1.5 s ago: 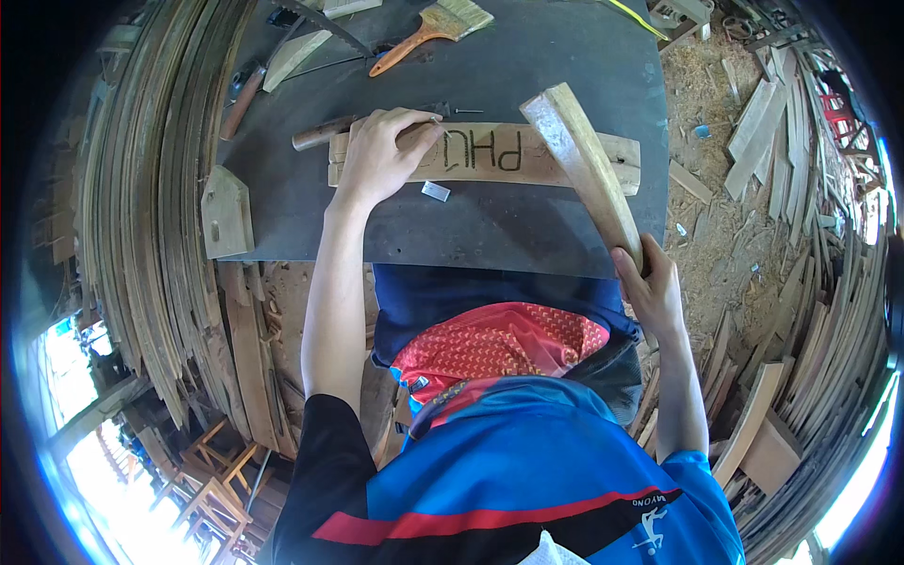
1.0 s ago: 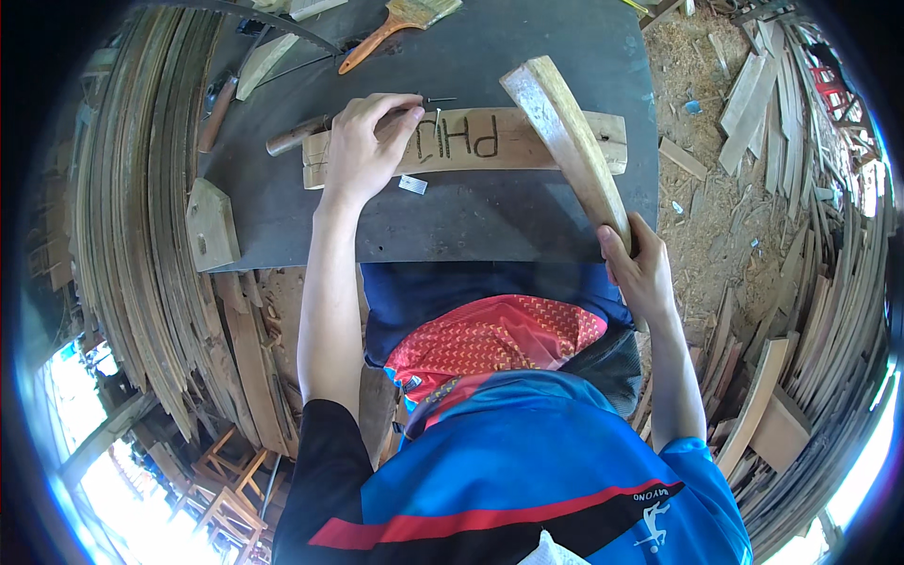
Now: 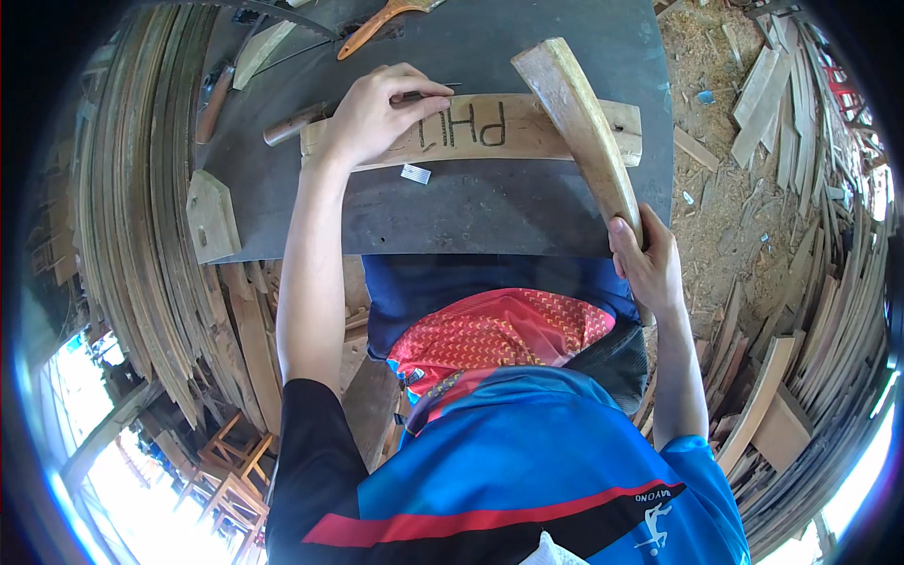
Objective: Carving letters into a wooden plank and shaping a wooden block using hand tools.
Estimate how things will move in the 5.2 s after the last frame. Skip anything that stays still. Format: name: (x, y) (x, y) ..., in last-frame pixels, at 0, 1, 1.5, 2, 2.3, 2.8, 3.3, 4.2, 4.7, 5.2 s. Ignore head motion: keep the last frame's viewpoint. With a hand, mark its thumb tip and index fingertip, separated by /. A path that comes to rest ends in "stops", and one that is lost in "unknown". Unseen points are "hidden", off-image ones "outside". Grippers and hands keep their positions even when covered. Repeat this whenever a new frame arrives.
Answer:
long curved wooden club: (593, 138) (597, 142) (582, 167) (585, 171) (582, 173) (607, 151) (590, 155) (574, 166) (566, 170) (590, 152)
small metal nail: (451, 93) (470, 112) (473, 115) (478, 116) (470, 115) (469, 105) (464, 104) (470, 116) (471, 110) (473, 104)
left hand: (440, 99)/(441, 84) (464, 115)/(461, 107) (466, 120)/(460, 110) (465, 120)/(461, 115) (458, 117)/(456, 108) (459, 112)/(459, 100) (460, 113)/(460, 99) (458, 117)/(450, 109) (458, 117)/(452, 107) (467, 114)/(458, 108)
right hand: (608, 220)/(613, 231) (610, 221)/(613, 230) (599, 243)/(632, 218) (601, 249)/(635, 224) (601, 248)/(631, 226) (617, 241)/(636, 234) (607, 244)/(630, 229) (598, 248)/(631, 227) (594, 244)/(632, 228) (604, 241)/(644, 225)

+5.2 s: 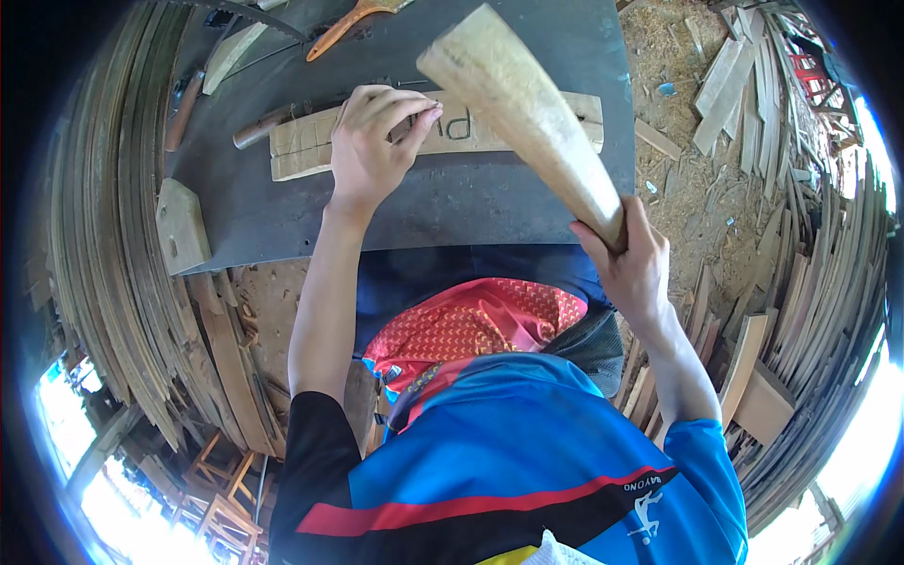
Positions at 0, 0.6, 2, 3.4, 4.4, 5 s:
long curved wooden club: (554, 144) (542, 153) (528, 146) (540, 141) stops
small metal nail: (439, 103) hidden (438, 110) (437, 103) (378, 86) (419, 102)
left hand: (434, 113)/(426, 108) (435, 117)/(429, 107) (432, 111)/(424, 105) (429, 108)/(425, 103) (383, 98)/(376, 79) (417, 105)/(414, 98)
right hand: (571, 227)/(609, 211) (570, 229)/(607, 212) (548, 215)/(579, 197) (560, 215)/(585, 209) (567, 202)/(575, 219) (569, 198)/(578, 220)

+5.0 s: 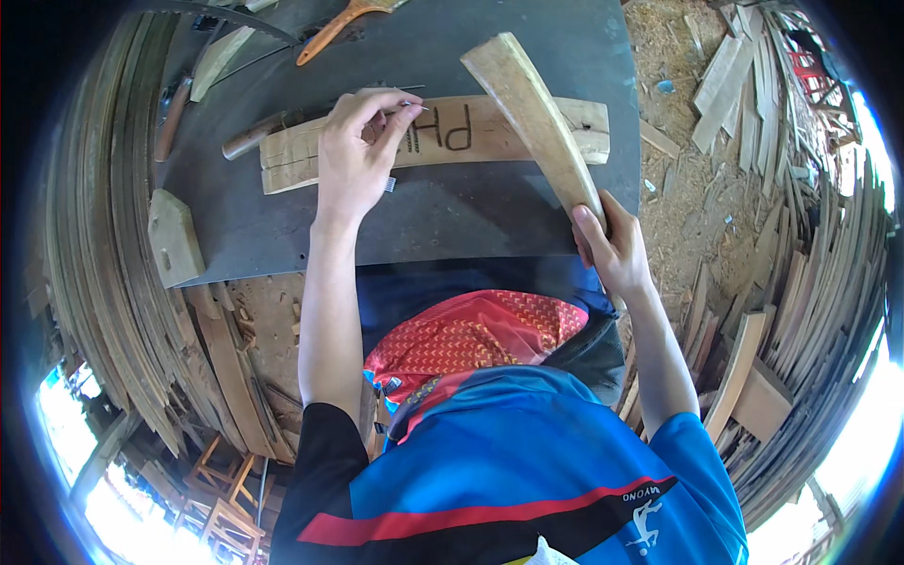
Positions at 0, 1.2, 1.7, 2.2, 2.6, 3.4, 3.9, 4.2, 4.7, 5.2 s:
long curved wooden club: (549, 138) (546, 160) (597, 101) (505, 38) (493, 27) (514, 50) stops
small metal nail: (418, 106) (421, 110) (419, 89) (190, 235) (215, 160) stops
angular wooden block with marker outline: (174, 239) (174, 239) (174, 239) (174, 239) (174, 239) (181, 248) (202, 142) (503, 139) (478, 141) (463, 146)
left hand: (415, 108)/(412, 100) (423, 113)/(420, 104) (430, 97)/(420, 92) (201, 229)/(197, 227) (206, 181)/(181, 167) (163, 283)/(172, 273) (221, 196)/(186, 180) (477, 214)/(513, 180) (437, 216)/(471, 145) (461, 226)/(472, 144)
right hand: (574, 205)/(582, 226) (576, 234)/(606, 210) (622, 188)/(635, 174) (554, 74)/(580, 58) (545, 54)/(549, 20) (431, 95)/(455, 57) (494, 47)/(474, 55) (608, 106)/(566, 92) (538, 141)/(562, 105) (519, 74)/(533, 50)

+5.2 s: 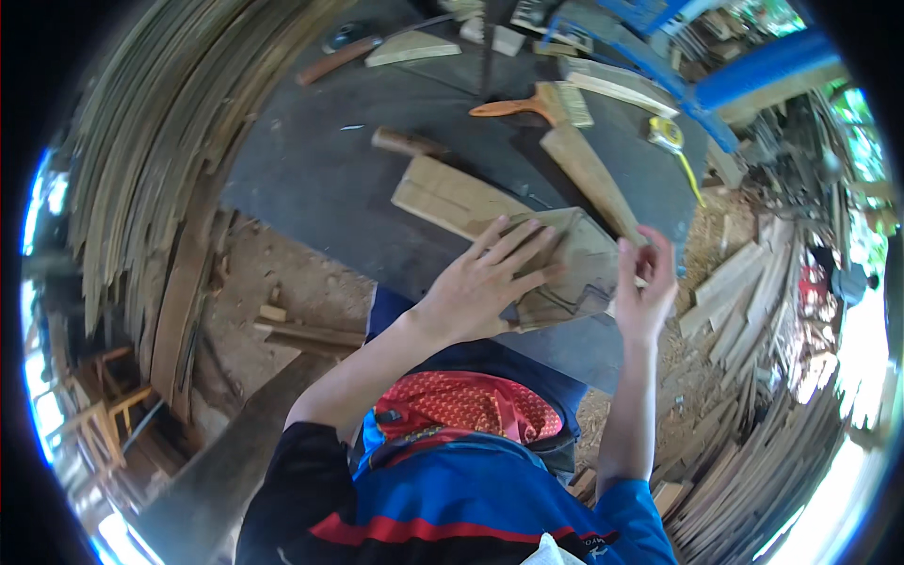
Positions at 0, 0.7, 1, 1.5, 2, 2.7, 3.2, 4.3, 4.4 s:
angular wooden block with marker outline: (558, 268) (570, 270) (570, 269) (568, 267) (563, 264) (558, 258) (554, 263) (566, 249) (566, 251)
narrow hand saw with black handle: hidden hidden hidden (699, 261) (622, 295) (629, 237) (608, 239) (616, 225) (617, 213)
left hand: (511, 321)/(561, 270) (577, 297)/(581, 221) (570, 294)/(576, 221) (561, 295)/(565, 204) (510, 214)/(518, 186) (537, 245)/(537, 198) (540, 247)/(538, 204) (526, 288)/(537, 204) (519, 300)/(531, 218)
right hand: (622, 242)/(637, 230) (655, 91)/(656, 70) (663, 101)/(668, 84) (687, 298)/(678, 305) (612, 351)/(602, 353) (602, 281)/(634, 264) (601, 282)/(630, 266) (606, 245)/(624, 237) (606, 245)/(622, 244)

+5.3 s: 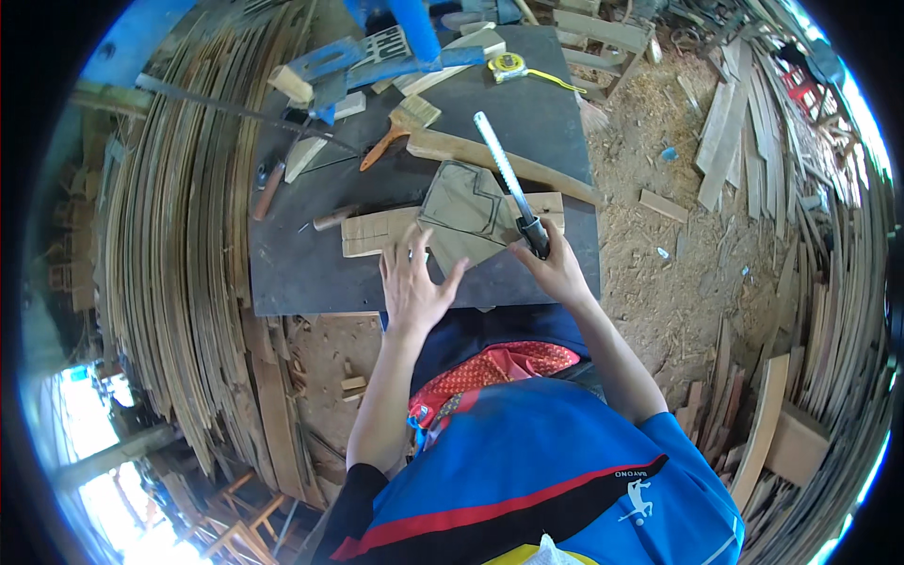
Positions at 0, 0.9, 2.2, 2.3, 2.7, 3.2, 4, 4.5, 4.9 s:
angular wooden block with marker outline: (466, 216) (465, 221) (484, 219) (488, 215) (483, 216) (482, 221) (478, 217) (472, 204) (470, 203)
narrow hand saw with black handle: (516, 191) (488, 218) (543, 188) (539, 204) (539, 218) (540, 215) (547, 220) (508, 217) (498, 211)
left hand: (463, 262)/(429, 229) (447, 197)/(414, 164) (471, 182)/(460, 177) (469, 181)/(458, 183) (465, 181)/(455, 187) (462, 182)/(451, 188) (452, 179)/(438, 184) (437, 163)/(428, 183) (445, 148)/(433, 180)
right hand: (512, 245)/(532, 223) (487, 262)/(503, 280) (529, 245)/(543, 241) (532, 261)/(542, 261) (531, 271)/(536, 274) (530, 266)/(534, 272) (541, 266)/(538, 269) (523, 267)/(529, 266) (513, 266)/(520, 262)

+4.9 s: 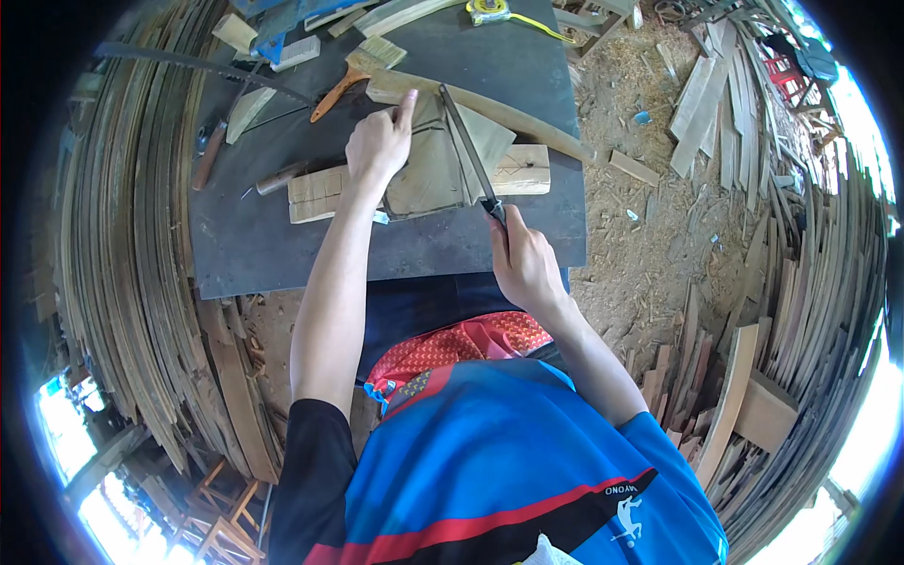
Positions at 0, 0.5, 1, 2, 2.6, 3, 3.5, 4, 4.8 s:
angular wooden block with marker outline: (441, 155) (418, 135) (428, 147) (446, 136) (445, 161) (443, 166) (440, 172) (427, 161) (444, 165)
narrow hand saw with black handle: (476, 164) (468, 169) (482, 177) (458, 139) (487, 174) (474, 170) (484, 172) (450, 156) (457, 164)
left hand: (415, 93)/(399, 130) (401, 91)/(370, 108) (428, 135)/(388, 130) (428, 150)/(394, 143) (435, 125)/(401, 143) (428, 116)/(400, 135) (434, 120)/(390, 140) (408, 103)/(388, 125) (398, 104)/(395, 136)
right hand: (493, 227)/(501, 222) (489, 238)/(500, 236) (504, 240)/(518, 237) (487, 216)/(497, 201) (512, 242)/(528, 242) (505, 240)/(516, 229) (514, 244)/(522, 234) (469, 221)/(478, 203) (486, 217)/(495, 211)

